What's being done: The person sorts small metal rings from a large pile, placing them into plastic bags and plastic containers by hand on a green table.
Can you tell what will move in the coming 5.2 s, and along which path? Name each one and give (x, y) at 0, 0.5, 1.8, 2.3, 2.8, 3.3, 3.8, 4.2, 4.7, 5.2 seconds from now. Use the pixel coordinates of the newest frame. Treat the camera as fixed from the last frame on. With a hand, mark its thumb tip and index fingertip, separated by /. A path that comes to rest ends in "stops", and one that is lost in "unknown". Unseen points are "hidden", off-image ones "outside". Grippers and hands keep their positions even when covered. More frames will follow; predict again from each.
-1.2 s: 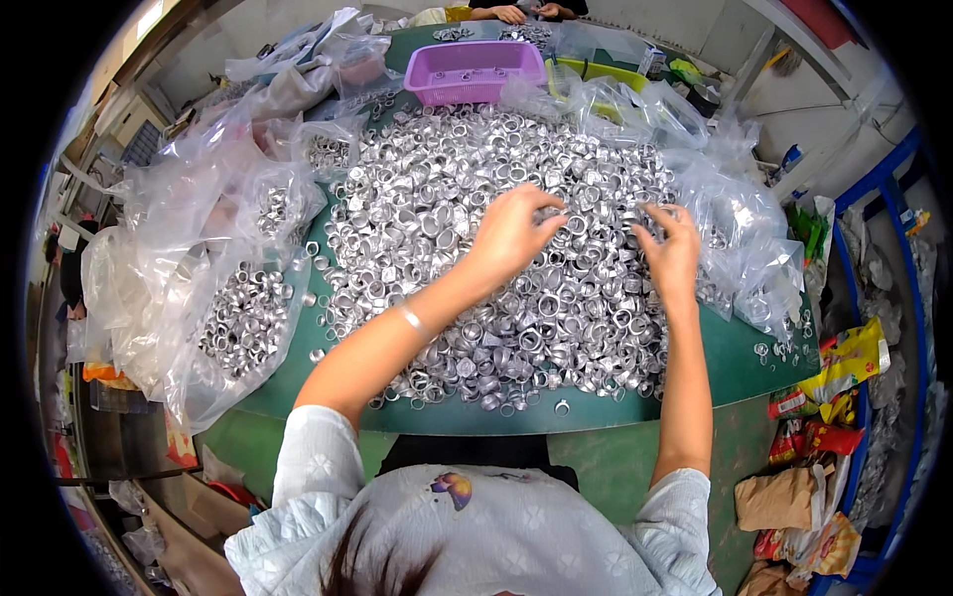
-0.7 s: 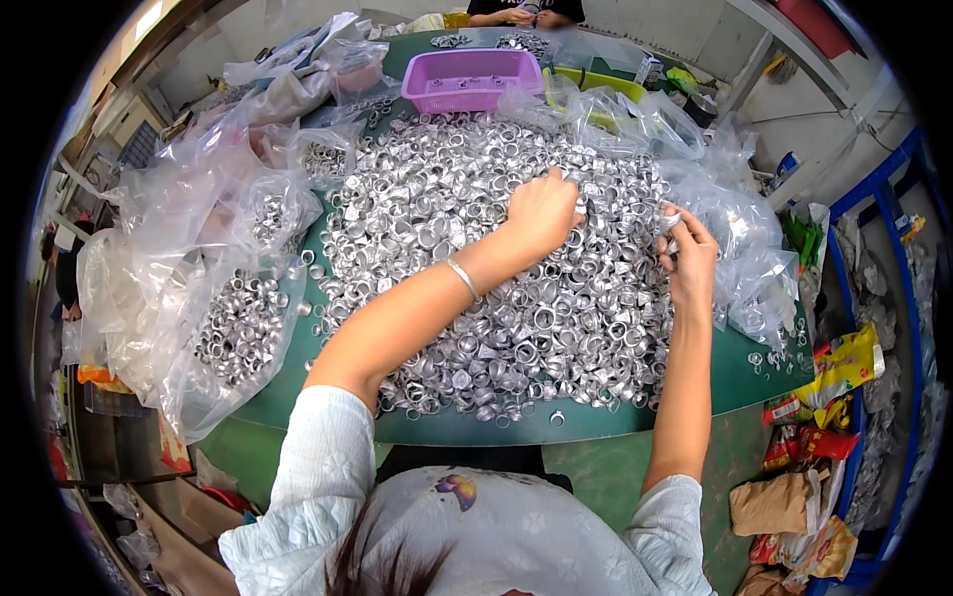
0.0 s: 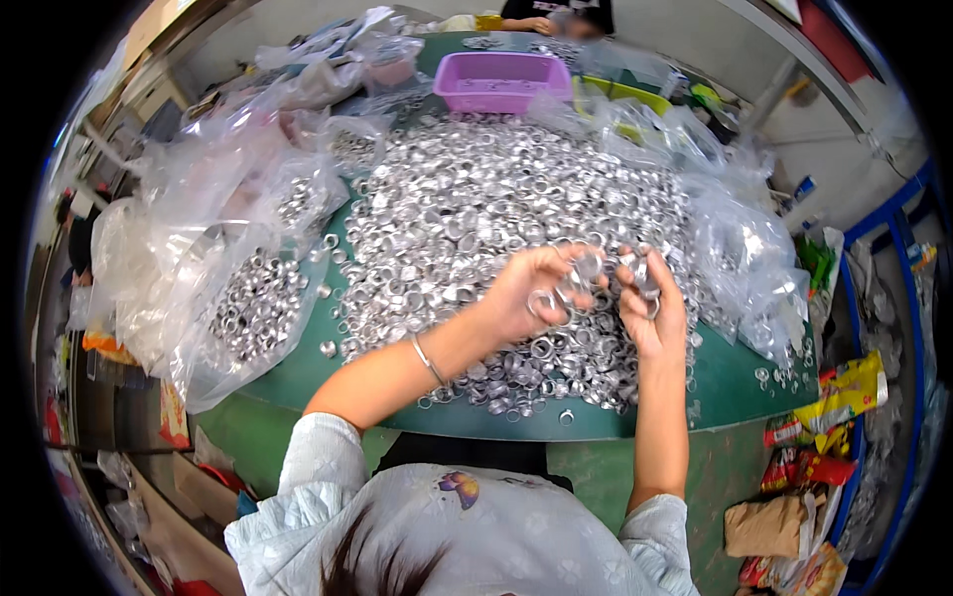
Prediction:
handful of silver metal rings: (569, 286) (519, 354) (237, 311) hidden hidden hidden hidden hidden hidden hidden
handful of silver metal rings: hidden hidden hidden hidden (437, 203) (439, 250) (444, 308) (431, 311) (439, 230) (427, 227)
small bunch of silver metal rings: hidden hidden hidden hidden hidden hidden (546, 254) (500, 227) (532, 208) (524, 227)
left hand: (575, 257)/(596, 260) (504, 318)/(526, 319) (230, 304)/(231, 305) (466, 239)/(465, 216) (454, 211)/(459, 190) (528, 217)/(523, 206) (436, 286)/(457, 282) (423, 297)/(435, 284) (437, 234)/(444, 212) (424, 218)/(436, 200)
right hand: (651, 259)/(643, 254) (484, 358)/(490, 332) (514, 246)/(520, 226) (511, 233)/(515, 223) (520, 231)/(525, 206) (596, 179)/(579, 179) (549, 222)/(547, 234) (502, 235)/(503, 216) (533, 202)/(537, 196) (497, 223)/(497, 219)

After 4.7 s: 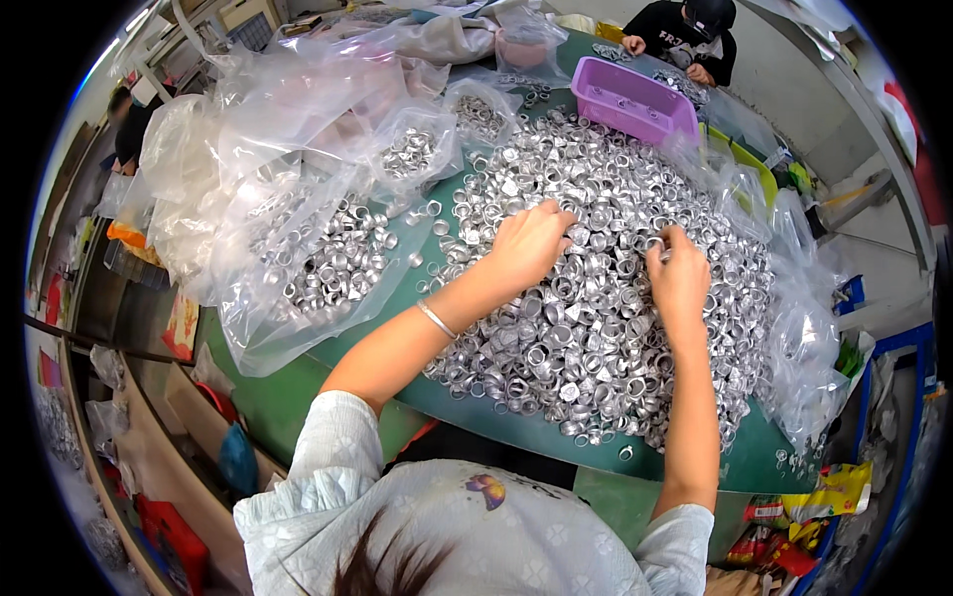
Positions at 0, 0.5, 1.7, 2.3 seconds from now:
handful of silver metal rings: (564, 238) (558, 233) (594, 232) (528, 245)
left hand: (562, 242)/(574, 222) (559, 224)/(574, 209) (593, 203)/(595, 217) (539, 224)/(542, 214)
right hand: (661, 243)/(666, 238) (632, 255)/(628, 249) (654, 246)/(656, 239) (656, 230)/(651, 222)

